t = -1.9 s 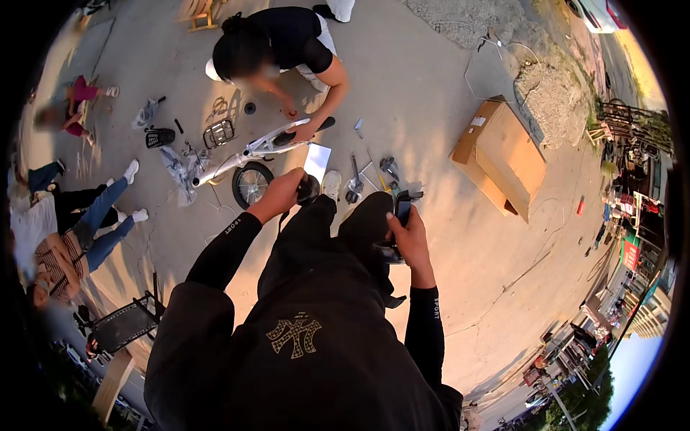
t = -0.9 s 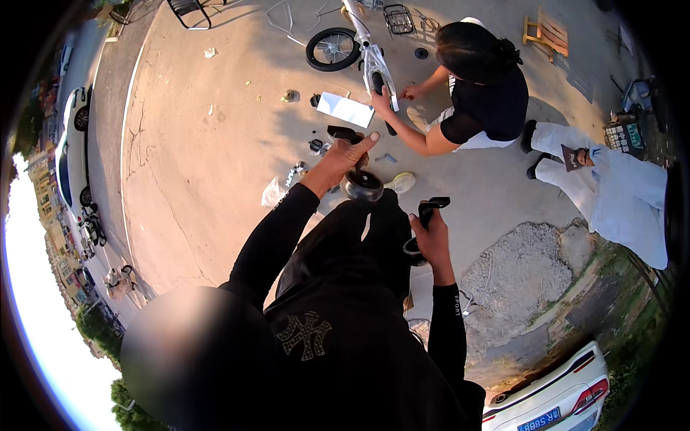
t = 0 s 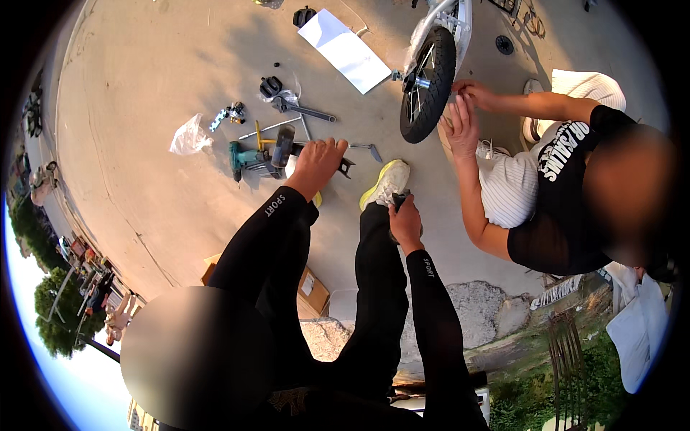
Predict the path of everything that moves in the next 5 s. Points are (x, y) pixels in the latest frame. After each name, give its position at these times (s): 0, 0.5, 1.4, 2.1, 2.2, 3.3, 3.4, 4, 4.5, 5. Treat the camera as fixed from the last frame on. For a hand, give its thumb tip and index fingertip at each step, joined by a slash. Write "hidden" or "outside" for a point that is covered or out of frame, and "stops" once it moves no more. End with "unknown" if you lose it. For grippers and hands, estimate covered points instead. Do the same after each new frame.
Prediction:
black training wheel with bracket arm: (302, 154) (337, 88) (331, 91) stops
black training wheel with bracket arm: (400, 205) (422, 175) (422, 165) stops
left hand: (331, 157)/(334, 150) (355, 99)/(359, 94) (401, 74)/(405, 65) (402, 59)/(408, 63) (402, 62)/(409, 65) (410, 67)/(406, 67) (410, 66)/(406, 69) (404, 66)/(405, 69) (401, 68)/(401, 66) (398, 58)/(408, 64)
right hand: (391, 206)/(405, 198) (418, 151)/(422, 141) (434, 65)/(460, 46) (435, 67)/(461, 42) (434, 66)/(460, 42) (438, 65)/(465, 44) (438, 64)/(465, 44) (432, 61)/(462, 43) (428, 60)/(458, 44) (429, 61)/(457, 47)

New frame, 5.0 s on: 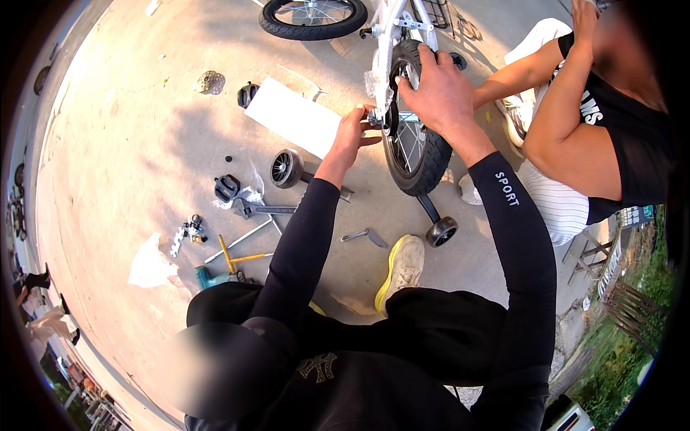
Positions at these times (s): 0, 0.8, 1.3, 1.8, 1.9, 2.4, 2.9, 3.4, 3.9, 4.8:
left hand: (364, 105)/(376, 111) (371, 117)/(378, 110) (370, 113)/(378, 111) (366, 119)/(374, 106) (367, 121)/(375, 107) (369, 118)/(372, 105) (369, 123)/(367, 114) (369, 128)/(365, 113) (366, 114)/(369, 118) (373, 110)/(375, 125)

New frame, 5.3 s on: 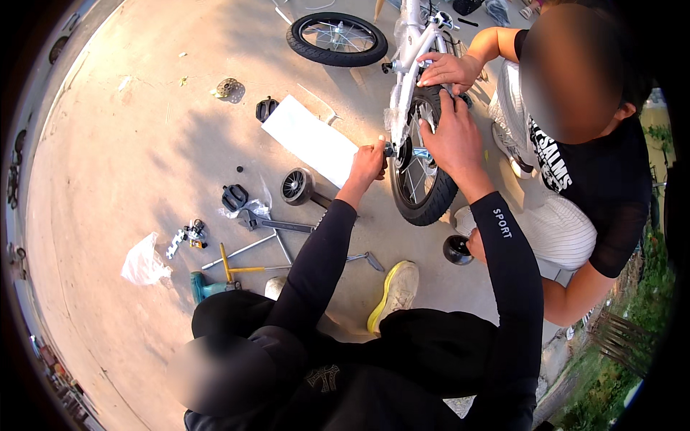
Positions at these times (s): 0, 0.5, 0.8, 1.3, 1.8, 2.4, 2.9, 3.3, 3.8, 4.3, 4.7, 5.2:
small silver axle nut: (384, 149) (383, 150) hidden hidden hidden hidden hidden hidden hidden hidden hidden (385, 217)
square metal axle washer: (389, 150) (389, 150) (389, 150) (382, 148) (383, 148) (447, 145) (479, 180) (491, 195) (475, 182) (457, 168) (432, 177) hidden
left hand: (382, 139)/(384, 162) (384, 135)/(386, 148) (374, 136)/(379, 148) (379, 146)/(379, 151) (377, 139)/(379, 148) (406, 114)/(419, 114) (465, 205)/(455, 181) (426, 186)/(419, 163) (378, 197)/(374, 178) (358, 218)/(359, 208) (357, 235)/(363, 234) (375, 200)/(375, 196)
right hand: (426, 123)/(445, 93) (423, 122)/(443, 92) (421, 121)/(442, 92) (417, 120)/(437, 93) (417, 119)/(436, 92) (428, 158)/(430, 124) (430, 226)/(447, 204) (480, 200)/(467, 180) (462, 184)/(457, 171) (445, 163)/(443, 159) (418, 178)/(428, 176) (474, 195)/(473, 179)

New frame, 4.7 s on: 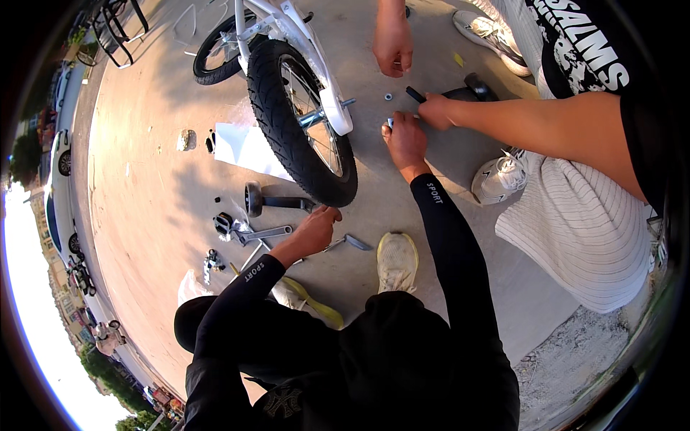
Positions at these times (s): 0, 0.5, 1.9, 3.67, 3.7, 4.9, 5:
left hand: (330, 221)/(338, 216) (325, 181)/(325, 176) (308, 129)/(309, 117) (300, 121)/(307, 116) (299, 120)/(307, 116) (308, 130)/(305, 116) (306, 130)/(302, 116)
right hand: (385, 127)/(397, 119) (373, 146)/(377, 117) (275, 94)/(274, 43) (270, 92)/(268, 44) (270, 92)/(268, 45) (265, 93)/(250, 49) (261, 104)/(236, 77)

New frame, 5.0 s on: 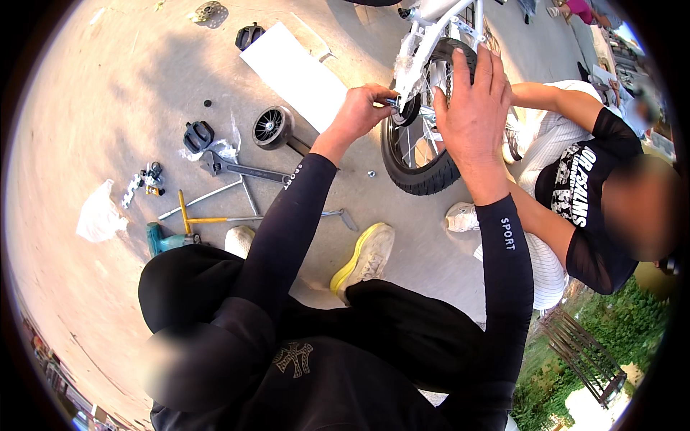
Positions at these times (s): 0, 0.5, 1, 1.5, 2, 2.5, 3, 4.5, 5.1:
black training wheel with bracket arm: (285, 137) (285, 137) (288, 138) (323, 108) (343, 106) (348, 105) (350, 101) (345, 98) (339, 98)
small silver axle nut: (371, 173) (371, 173) (371, 173) (371, 173) (371, 173) (371, 173) (371, 173) (357, 120) (392, 98)
left hand: (393, 109)/(397, 96) (397, 111)/(396, 99) (314, 148)/(316, 145) (346, 110)/(350, 96) (362, 107)/(381, 90) (370, 110)/(390, 91) (378, 107)/(391, 93) (360, 125)/(360, 115) (387, 101)/(388, 92)
right hand: (441, 87)/(456, 57) (405, 105)/(404, 100) (408, 98)/(404, 94) (407, 102)/(404, 93) (406, 107)/(406, 94) (415, 98)/(412, 69) (405, 109)/(403, 94) stops

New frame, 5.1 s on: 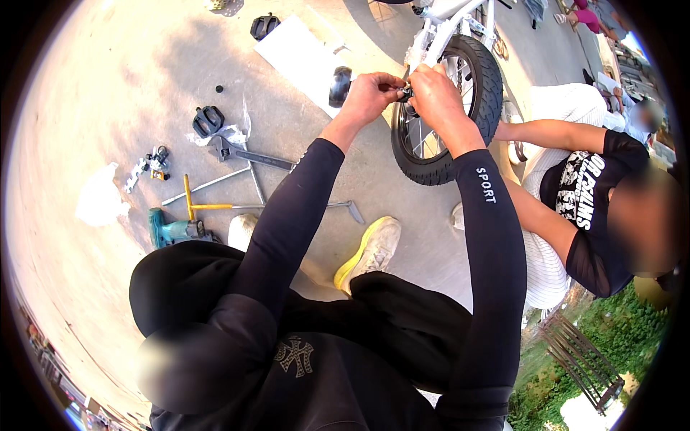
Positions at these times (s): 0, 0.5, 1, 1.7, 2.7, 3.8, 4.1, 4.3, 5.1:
left hand: (398, 94)/(399, 85) (398, 88)/(396, 79) (399, 89)/(399, 85) (393, 94)/(400, 83) (402, 92)/(400, 88) (404, 88)/(403, 86) (406, 89)/(402, 92) (404, 91)/(403, 89) (364, 96)/(364, 84)
right hand: (415, 97)/(414, 84) (412, 98)/(412, 84) (413, 96)/(412, 85) (414, 98)/(413, 86) (418, 102)/(415, 87) (418, 99)/(416, 84) (420, 95)/(417, 86) (421, 93)/(417, 85) (480, 83)/(498, 70)

